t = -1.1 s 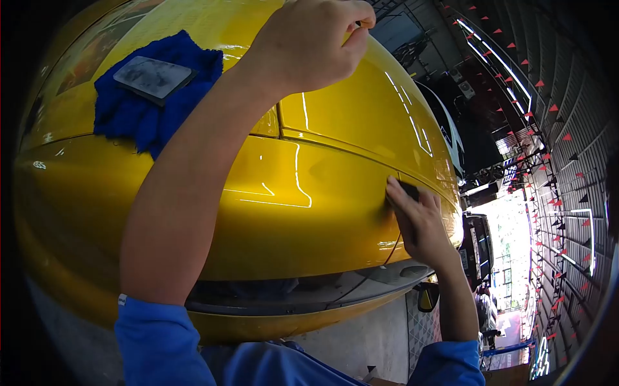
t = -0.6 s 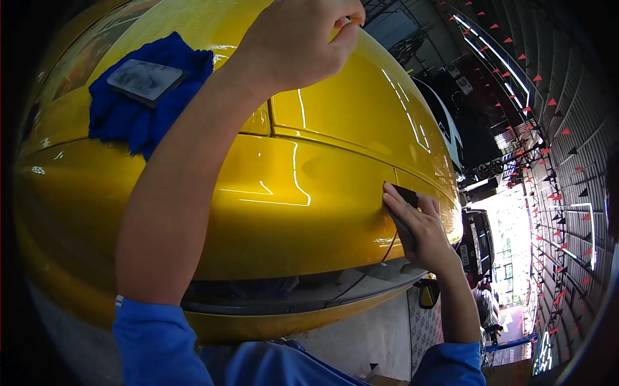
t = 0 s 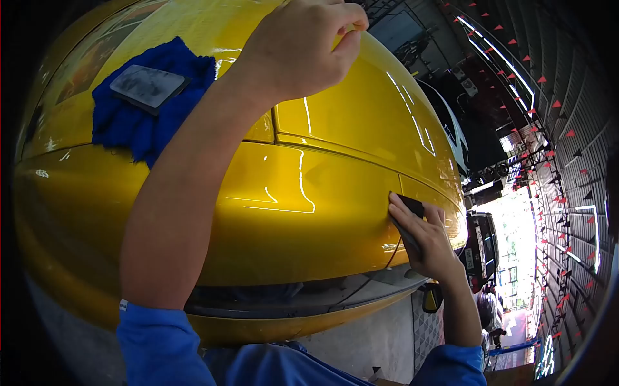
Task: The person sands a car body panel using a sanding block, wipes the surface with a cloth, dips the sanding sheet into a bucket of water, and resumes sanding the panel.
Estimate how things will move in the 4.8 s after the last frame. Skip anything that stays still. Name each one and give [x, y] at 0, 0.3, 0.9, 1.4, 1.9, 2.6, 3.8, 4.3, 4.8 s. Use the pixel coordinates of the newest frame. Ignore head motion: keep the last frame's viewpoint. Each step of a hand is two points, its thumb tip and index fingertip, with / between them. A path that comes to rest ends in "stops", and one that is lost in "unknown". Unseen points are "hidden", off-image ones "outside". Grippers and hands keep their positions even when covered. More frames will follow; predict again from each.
sanding block wrapped in dark sandpaper: [409, 212] [408, 211] [407, 191] [413, 205] [415, 208] [419, 220] [409, 201] [406, 210] [412, 210]
right hand: [405, 240]/[390, 202] [405, 237]/[391, 200] [402, 211]/[394, 183] [407, 221]/[400, 192] [410, 226]/[401, 195] [414, 236]/[405, 211] [402, 211]/[393, 184] [401, 241]/[391, 202] [403, 219]/[398, 192]

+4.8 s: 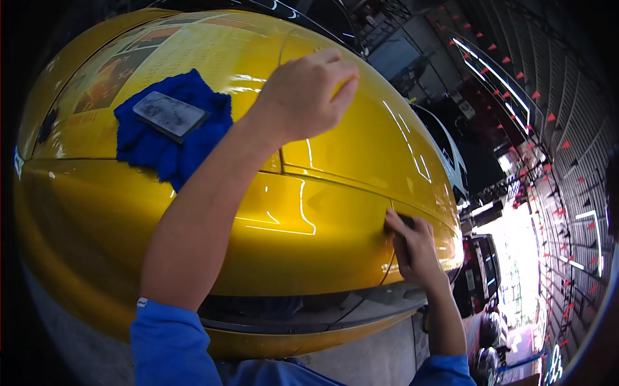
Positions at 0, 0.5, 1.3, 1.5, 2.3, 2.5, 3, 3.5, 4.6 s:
sanding block wrapped in dark sandpaper: [402, 232] [417, 243] [406, 284] [374, 264] [330, 233] [327, 232] [328, 238] [332, 229] [334, 224]
left hand: [350, 83]/[349, 77] [348, 77]/[347, 70] [395, 35]/[396, 29] outside [181, 75]/[204, 71] [181, 107]/[201, 104] [176, 97]/[198, 93] [187, 66]/[210, 65] outside
right hand: [395, 240]/[389, 215] [414, 250]/[412, 227] [387, 293]/[402, 261] [362, 277]/[372, 233] [317, 244]/[322, 207] [326, 237]/[323, 208] [332, 240]/[324, 214] [333, 231]/[326, 209] [331, 232]/[323, 201]

